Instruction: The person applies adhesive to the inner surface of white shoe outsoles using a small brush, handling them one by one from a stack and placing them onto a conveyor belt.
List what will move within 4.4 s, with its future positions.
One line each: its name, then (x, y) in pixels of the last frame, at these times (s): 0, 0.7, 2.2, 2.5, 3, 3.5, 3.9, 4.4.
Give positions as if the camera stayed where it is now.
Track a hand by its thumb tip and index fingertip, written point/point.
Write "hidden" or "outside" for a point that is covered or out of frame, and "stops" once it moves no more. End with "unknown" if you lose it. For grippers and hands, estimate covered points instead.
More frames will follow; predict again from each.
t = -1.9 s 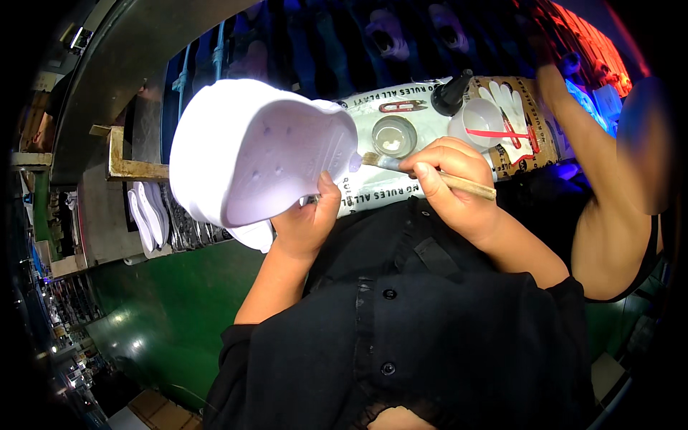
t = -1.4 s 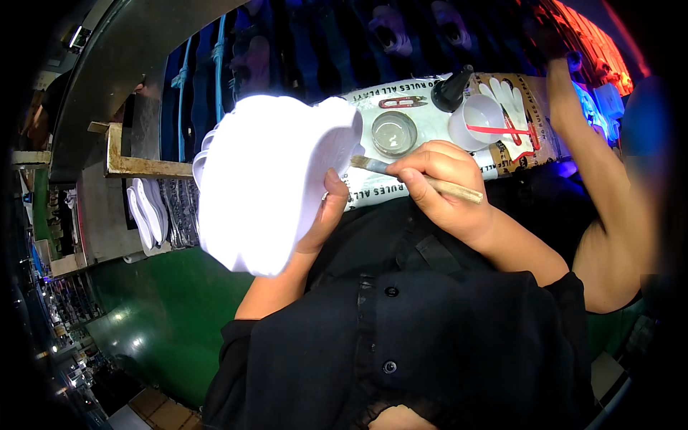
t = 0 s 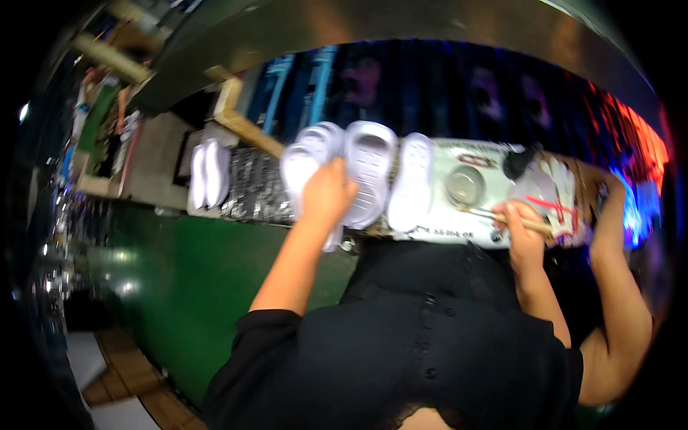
wooden-handled brush: (507, 219) (493, 211) (478, 233) (484, 231) (487, 233) (507, 227) (510, 210) (488, 188)
white shoe outsole: (306, 185) (271, 171) (390, 155) (388, 160) (388, 150) (427, 183) (420, 181) (420, 181)
white shoe outsole: hidden (322, 211) (322, 211) (322, 211) (322, 211) (322, 211) (322, 211) (307, 215)
left hand: (347, 182)/(338, 174) (270, 194)/(289, 168) (412, 203)/(383, 159) (414, 201)/(390, 156) (411, 199)/(378, 152) (408, 204)/(400, 175) (298, 215)/(275, 200) (289, 232)/(290, 224)
right hand: (505, 204)/(493, 210) (495, 197)/(484, 204) (471, 229)/(471, 226) (475, 226)/(474, 228) (478, 227)/(476, 226) (505, 214)/(495, 222) (506, 197)/(498, 203) (481, 182)/(482, 184)

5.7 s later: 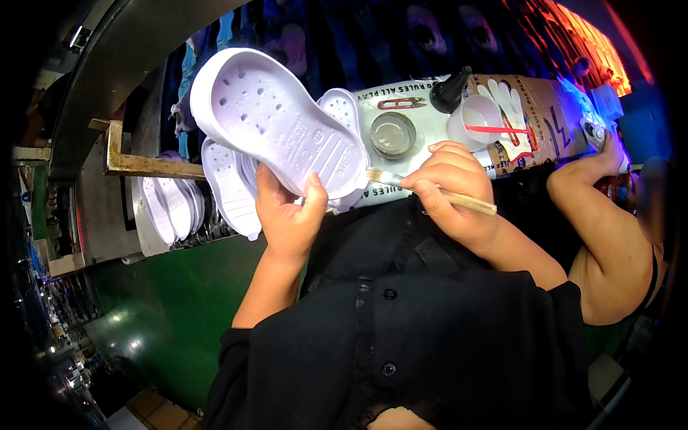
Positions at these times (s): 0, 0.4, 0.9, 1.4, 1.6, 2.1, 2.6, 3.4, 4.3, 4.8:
wooden-handled brush: (432, 191) (426, 192) (426, 191) (444, 177) (439, 176) (439, 172) (412, 190) (414, 190) (405, 188) (457, 148)
white shoe outsole: (279, 127) (270, 137) (272, 133) (265, 152) (266, 155) (275, 141) stops
white shoe outsole: (229, 185) (229, 185) (229, 185) (229, 185) (229, 185) (226, 190) (248, 153) (245, 148) (248, 137) (240, 145)
left hand: (315, 178)/(284, 146) (319, 184)/(285, 153) (321, 185)/(287, 153) (259, 178)/(243, 160) (261, 188)/(246, 170) (222, 212)/(222, 203) (294, 194)/(276, 173) (307, 190)/(285, 166) (300, 182)/(276, 163) (242, 175)/(231, 163)
right hand: (413, 191)/(413, 189) (409, 190)/(408, 190) (411, 184)/(411, 187) (442, 158)/(433, 174) (435, 159)/(427, 173) (435, 154)/(426, 170) (397, 182)/(394, 187) (388, 191)/(392, 190) (394, 179)/(394, 186) (450, 147)/(446, 139)

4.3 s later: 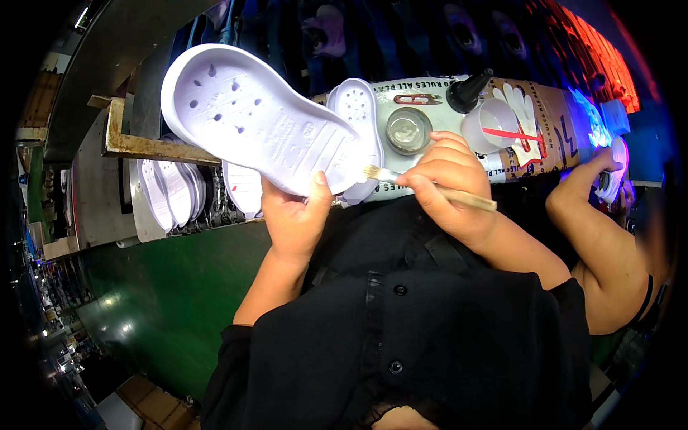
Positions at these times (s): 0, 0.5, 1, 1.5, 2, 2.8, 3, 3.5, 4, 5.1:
wooden-handled brush: (430, 188) (475, 150) (446, 130) stops
red toothbrush: (513, 134) (513, 134) (513, 134) (513, 132) (529, 142) (578, 168) (533, 220) (546, 165) (489, 214) (575, 210)
white shoe outsole: (357, 113) (357, 113) (357, 113) (366, 138) (392, 217) (412, 170) (422, 179) (400, 196) (389, 158) hidden
white shoe outsole: (267, 121) (250, 129) (268, 137) stops
left hand: (315, 173)/(290, 152) (248, 162)/(237, 148) (278, 169)/(264, 144) (335, 140)/(321, 128) (329, 239)/(329, 213) (349, 134)/(398, 163) (381, 136)/(412, 162) (353, 157)/(385, 183) (318, 139)/(370, 144) outside
right hand: (419, 178)/(417, 185) (468, 149)/(464, 140) (455, 165)/(445, 142) (515, 133)/(515, 122) (515, 137)/(507, 137) (550, 169)/(546, 156) (490, 219)/(485, 210) (505, 174)/(502, 167) (463, 211)/(464, 204) (555, 203)/(550, 199)

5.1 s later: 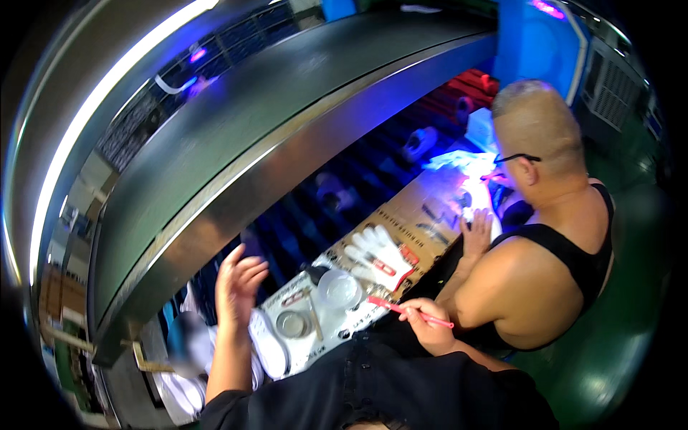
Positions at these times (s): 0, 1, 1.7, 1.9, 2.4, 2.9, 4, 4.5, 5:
red toothbrush: (411, 312) (383, 296) (397, 248) (408, 250) (304, 350) (316, 319) (411, 315) (414, 311) (385, 306)
white shoe outsole: (268, 342) (268, 397) (278, 360) (283, 334) (291, 345) (286, 359) (325, 252) hidden hidden
left hand: (227, 266)/(242, 250) (250, 404)/(250, 389) (236, 371)/(263, 359) (236, 345)/(267, 338) (249, 332)/(288, 334) (241, 346)/(282, 345) (261, 195)/(315, 183) (290, 179)/(325, 165) (240, 356)/(223, 346)
right hand: (408, 310)/(403, 310) (379, 293)/(375, 293) (395, 244)/(394, 244) (405, 245)/(402, 243) (303, 353)/(291, 350) (314, 328)/(307, 324) (408, 313)/(402, 311) (412, 309)/(408, 308) (386, 302)/(380, 302)

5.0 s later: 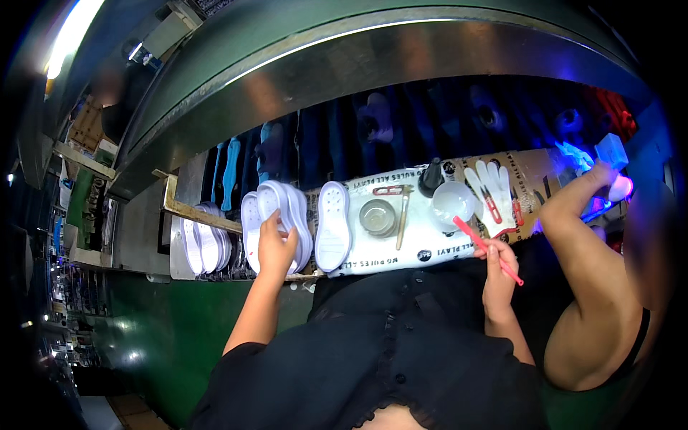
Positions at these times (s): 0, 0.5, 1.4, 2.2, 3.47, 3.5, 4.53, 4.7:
red toothbrush: (487, 249) (488, 237) (485, 216) (390, 275) (424, 259) (440, 249) (506, 275) (499, 268)
white shoe outsole: (332, 226) (338, 218) (316, 250) (342, 258) (325, 218) (319, 216) hidden hidden
left hand: (291, 230)/(276, 212) (336, 242)/(321, 211) (299, 247)/(309, 216) (318, 223)/(362, 243) (293, 210)/(319, 208) (291, 205)/(319, 203) (311, 174)/(303, 159) (267, 230)/(247, 217)
right hand: (491, 246)/(483, 243) (486, 230)/(480, 227) (479, 211)/(474, 209) (384, 280)/(371, 268) (420, 262)/(419, 253) (439, 253)/(438, 242) (505, 271)/(502, 268) (499, 264)/(493, 262)

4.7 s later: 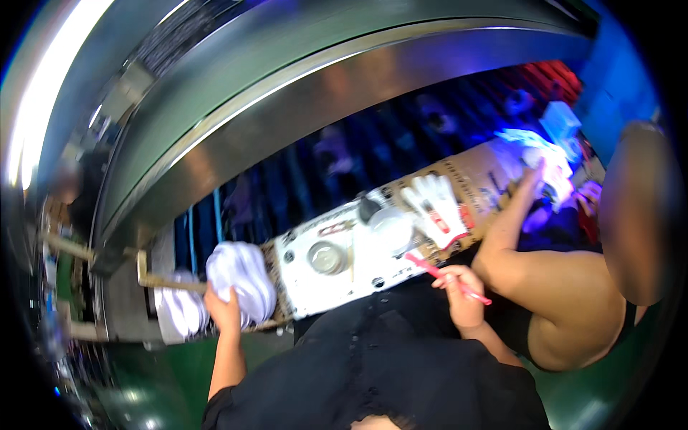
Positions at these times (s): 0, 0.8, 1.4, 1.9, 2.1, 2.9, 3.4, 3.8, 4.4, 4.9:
red toothbrush: (448, 278) (401, 234) (432, 239) (396, 258) (302, 318) (339, 279) (312, 324) (451, 279) (475, 282) (411, 231)
white shoe outsole: (239, 279) (235, 280) (240, 326) (253, 329) (266, 313) (267, 310) (254, 289) (300, 344) hidden hidden
left hand: (233, 288)/(213, 279) (237, 292)/(231, 290) (249, 331)/(250, 312) (251, 314)/(287, 314) (258, 282)/(297, 294) (262, 285)/(295, 292) (246, 275)/(277, 267) (236, 248)/(310, 226) (430, 64)/(442, 67) (254, 293)/(258, 287)
right hand: (447, 275)/(441, 274) (404, 229)/(404, 228) (438, 229)/(433, 229) (408, 254)/(405, 246) (316, 319)/(304, 315) (350, 279)/(344, 274) (322, 327)/(316, 321) (448, 272)/(441, 267) (471, 281)/(463, 278) (413, 229)/(411, 229)

